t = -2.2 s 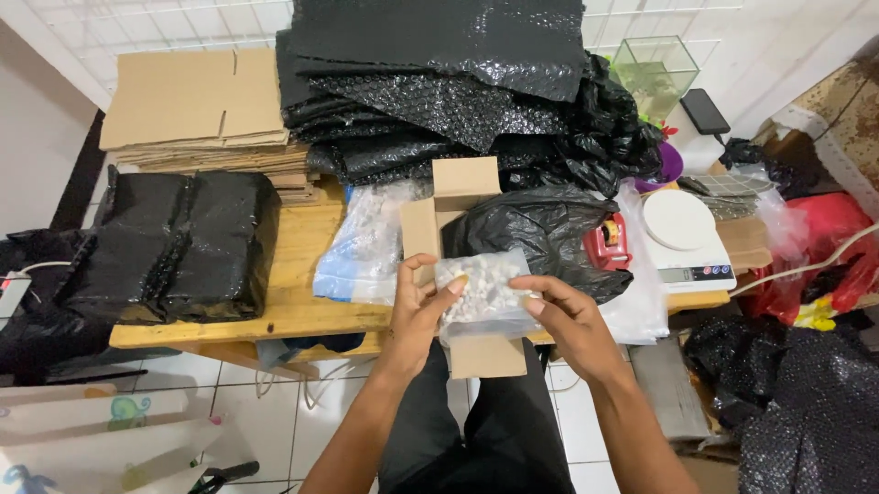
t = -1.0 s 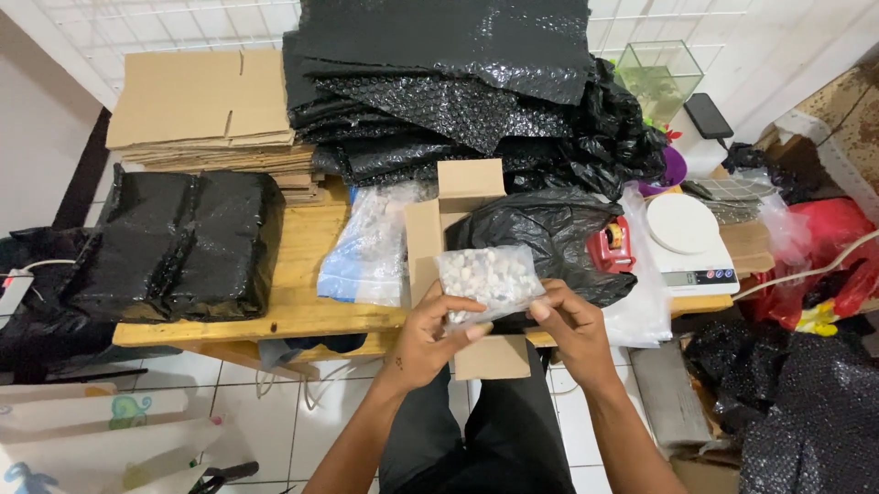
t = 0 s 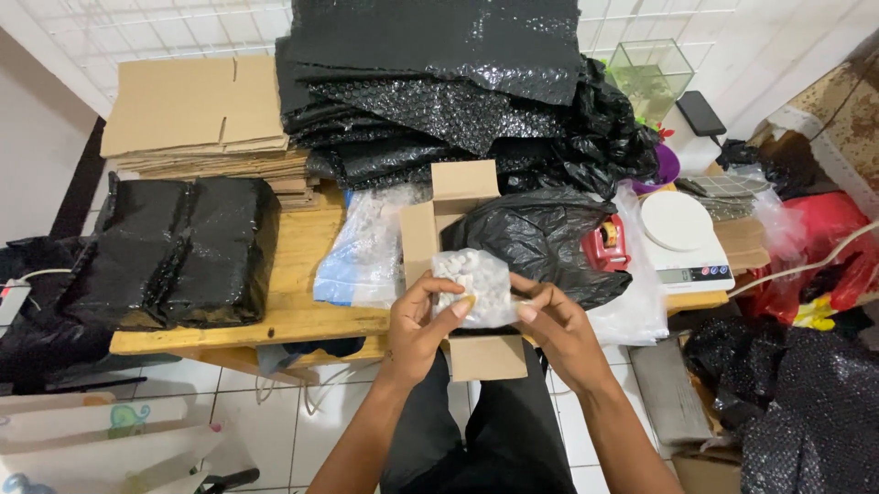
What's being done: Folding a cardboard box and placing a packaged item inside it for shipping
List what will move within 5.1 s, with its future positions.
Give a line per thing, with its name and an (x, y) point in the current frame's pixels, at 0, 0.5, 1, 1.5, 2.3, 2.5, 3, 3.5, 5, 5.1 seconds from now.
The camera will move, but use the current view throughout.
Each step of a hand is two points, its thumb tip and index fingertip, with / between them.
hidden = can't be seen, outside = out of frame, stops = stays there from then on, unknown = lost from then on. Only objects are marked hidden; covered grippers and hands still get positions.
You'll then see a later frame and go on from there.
clear pouch of white pebbles: (474, 288) (487, 296) (500, 338) (526, 370) (664, 276) (703, 236) (619, 253) (634, 236) hidden hidden
black plastic bag: (538, 247) (538, 247) (538, 247) (538, 247) (534, 237) (532, 244) (537, 252) (542, 249) (556, 272) (556, 260)
left hand: (472, 304)/(465, 298) (471, 306)/(470, 273) (488, 331)/(505, 302) (519, 367)/(553, 353) (592, 267)/(604, 247) (604, 296)/(605, 281) (611, 321)/(597, 319) (582, 293)/(586, 279) (629, 383)/(647, 328) (633, 354)/(636, 302)
right hand: (523, 308)/(530, 314) (516, 330)/(526, 267) (530, 371)/(512, 293) (527, 420)/(504, 361) (644, 273)/(651, 265) (670, 239)/(683, 229) (604, 270)/(603, 258) (610, 246)/(619, 226) (596, 283)/(591, 281) (595, 298)/(590, 297)

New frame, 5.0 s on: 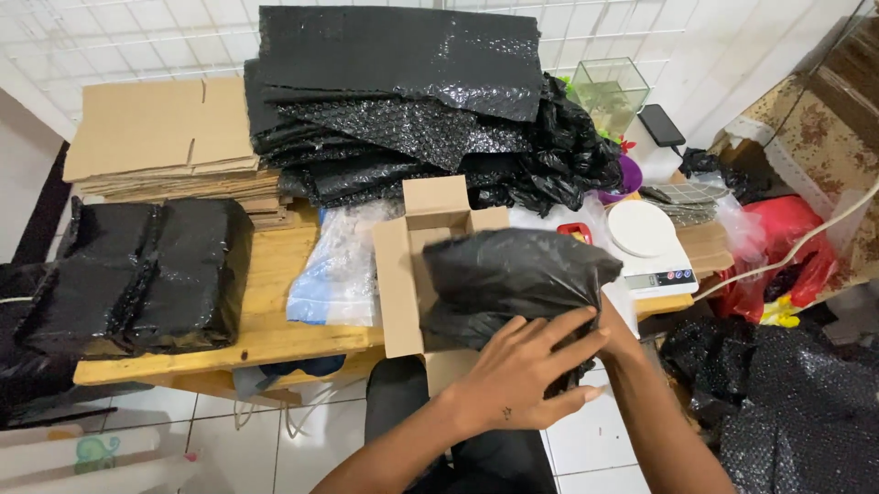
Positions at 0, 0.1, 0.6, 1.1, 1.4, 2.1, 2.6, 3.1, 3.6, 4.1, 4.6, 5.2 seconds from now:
black plastic bag: (519, 284) (520, 272) (494, 274) (529, 294) (551, 318) (526, 324) (518, 322) (507, 326) (508, 333) (506, 334) (467, 309) (427, 272)
left hand: (589, 389)/(603, 335) (591, 361)/(591, 310) (624, 289)/(611, 279) (686, 401)/(695, 356) (502, 253)/(467, 201) (460, 341)/(463, 297) (472, 349)/(460, 295) (424, 301)/(427, 300) (448, 329)/(449, 304) (441, 336)/(444, 310) (400, 322)/(402, 302) (387, 321)/(387, 297)
right hand: (564, 292)/(559, 290) (565, 306)/(560, 305) (584, 326)/(578, 323) (588, 344)/(582, 340) (584, 341)/(577, 337) (569, 341)/(561, 336) (559, 334)/(551, 330) (560, 328)/(551, 324) (559, 330)/(549, 325) (550, 291)/(539, 288) (563, 249)/(527, 274) (549, 227)/(557, 206)

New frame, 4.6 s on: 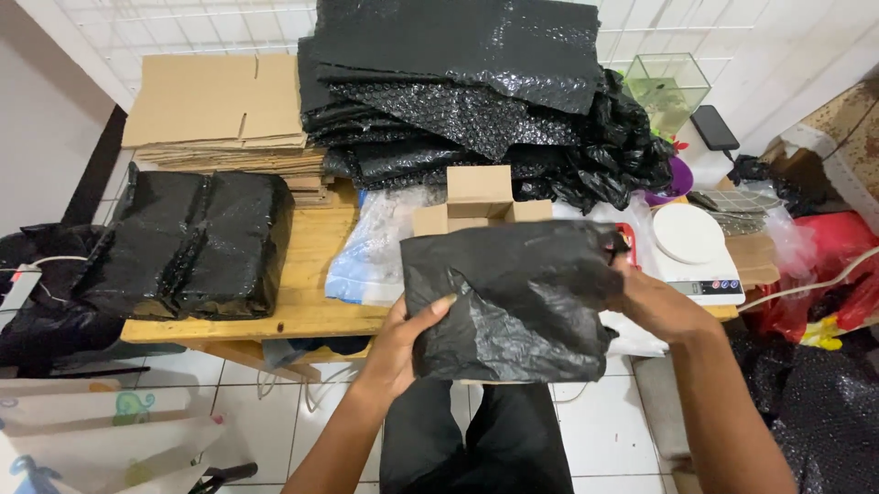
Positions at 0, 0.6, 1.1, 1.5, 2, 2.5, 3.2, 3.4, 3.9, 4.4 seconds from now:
black plastic bag: (511, 299) (478, 258) (482, 230) (470, 225) (510, 210) (500, 229) (504, 231) (506, 231) (506, 241) (508, 239)
left hand: (445, 305)/(446, 286) (434, 302)/(434, 279) (470, 288)/(455, 269) (467, 285)/(451, 266) (428, 264)/(422, 245) (460, 292)/(462, 266) (419, 247)/(403, 212) (415, 272)/(409, 248) (448, 292)/(443, 286) (440, 293)/(452, 278)
right hand: (616, 249)/(572, 271) (609, 224)/(620, 203) (514, 330)/(499, 295) (494, 314)/(481, 296) (518, 290)/(513, 264) (523, 302)/(517, 280) (530, 293)/(522, 257) (531, 290)/(523, 256) (523, 300)/(512, 262) (521, 300)/(511, 265)

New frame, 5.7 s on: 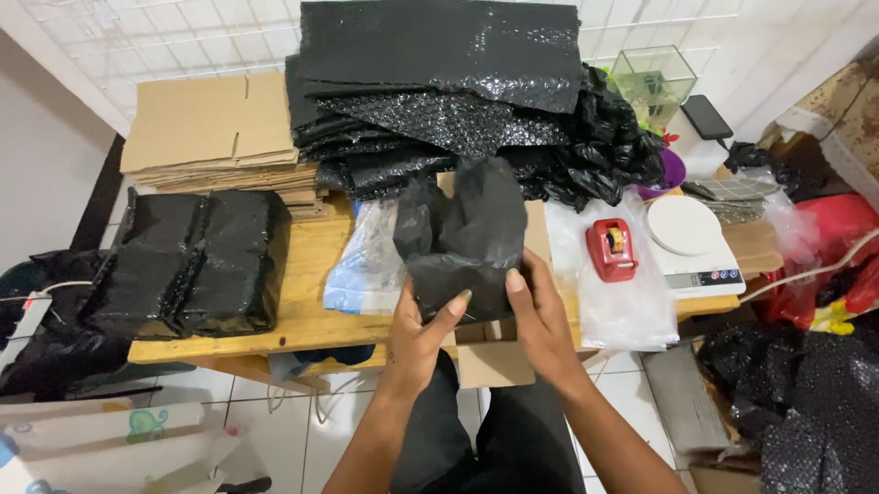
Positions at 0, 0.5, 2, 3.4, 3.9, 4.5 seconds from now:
black plastic bag: (463, 247) (463, 246) (465, 281) (500, 273) (503, 303) (499, 310)
left hand: (465, 301)/(434, 259) (467, 305)/(446, 259) (439, 274)/(420, 241) (462, 288)/(451, 223) (449, 325)/(454, 243) (455, 329)/(458, 266)
right hand: (518, 272)/(507, 243) (519, 275)/(497, 256) (502, 316)/(489, 270) (517, 303)/(511, 288) (518, 314)/(513, 286) (508, 311)/(506, 294)

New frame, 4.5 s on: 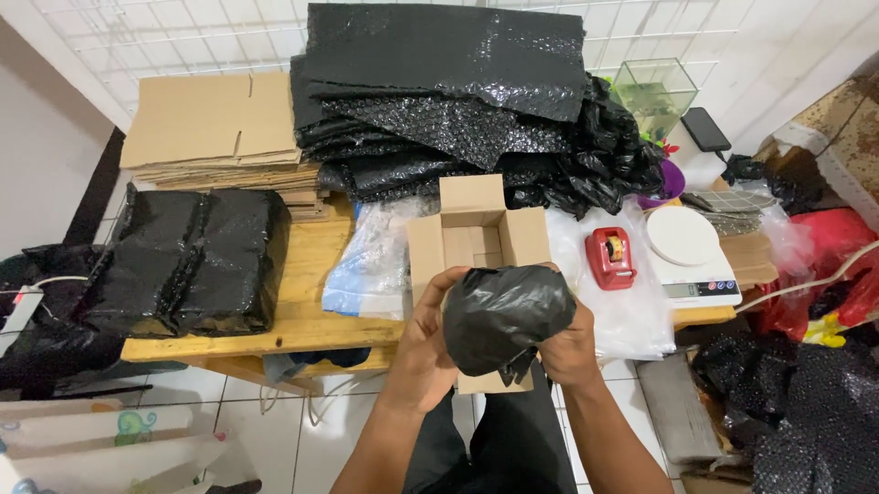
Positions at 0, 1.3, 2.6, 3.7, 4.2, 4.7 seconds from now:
black plastic bag: (505, 316) (479, 284) (483, 278) (488, 309) (476, 309) (476, 306)
left hand: (462, 333)/(465, 270) (498, 310)/(474, 267) (466, 315)/(456, 250) (470, 319)/(481, 291) (465, 305)/(472, 283) (475, 313)/(480, 292)
right hand: (514, 317)/(512, 300) (512, 292)/(497, 277) (506, 315)/(498, 271) (491, 286)/(485, 262) (496, 305)/(495, 265) (485, 328)/(469, 279)

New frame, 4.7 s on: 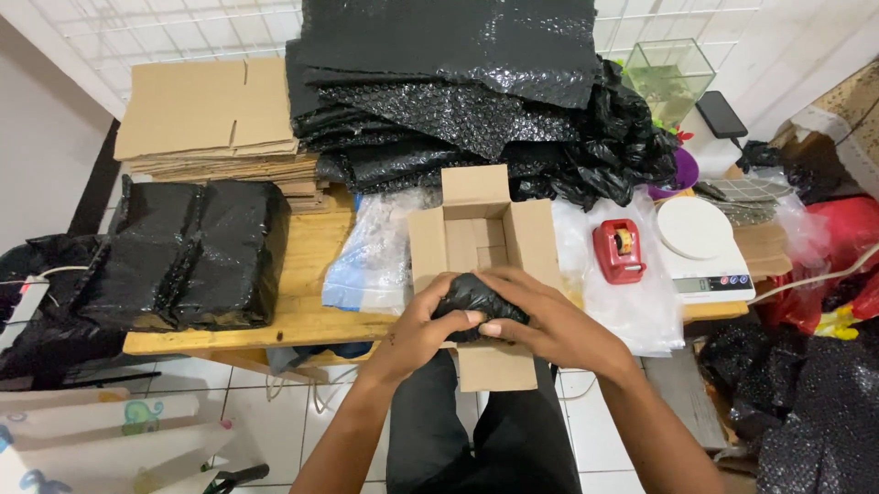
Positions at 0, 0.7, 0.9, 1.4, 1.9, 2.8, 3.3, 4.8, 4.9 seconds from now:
black plastic bag: (477, 305) (474, 277) (476, 274) (470, 274) (474, 281) (491, 271) (506, 255) stops
left hand: (476, 312)/(481, 290) (454, 290)/(435, 261) (452, 303)/(429, 266) (452, 302)/(428, 268) (456, 308)/(432, 275) (515, 303)/(506, 284) (561, 294)/(560, 266) (540, 294)/(539, 274) (535, 290)/(534, 270)
right hand: (486, 329)/(469, 277) (489, 272)/(496, 274) (496, 272)/(502, 274) (469, 277)/(494, 272) (475, 270)/(493, 240) (582, 239)/(576, 220) (712, 180)/(712, 168) (709, 152)/(713, 153) (721, 145)/(721, 147)

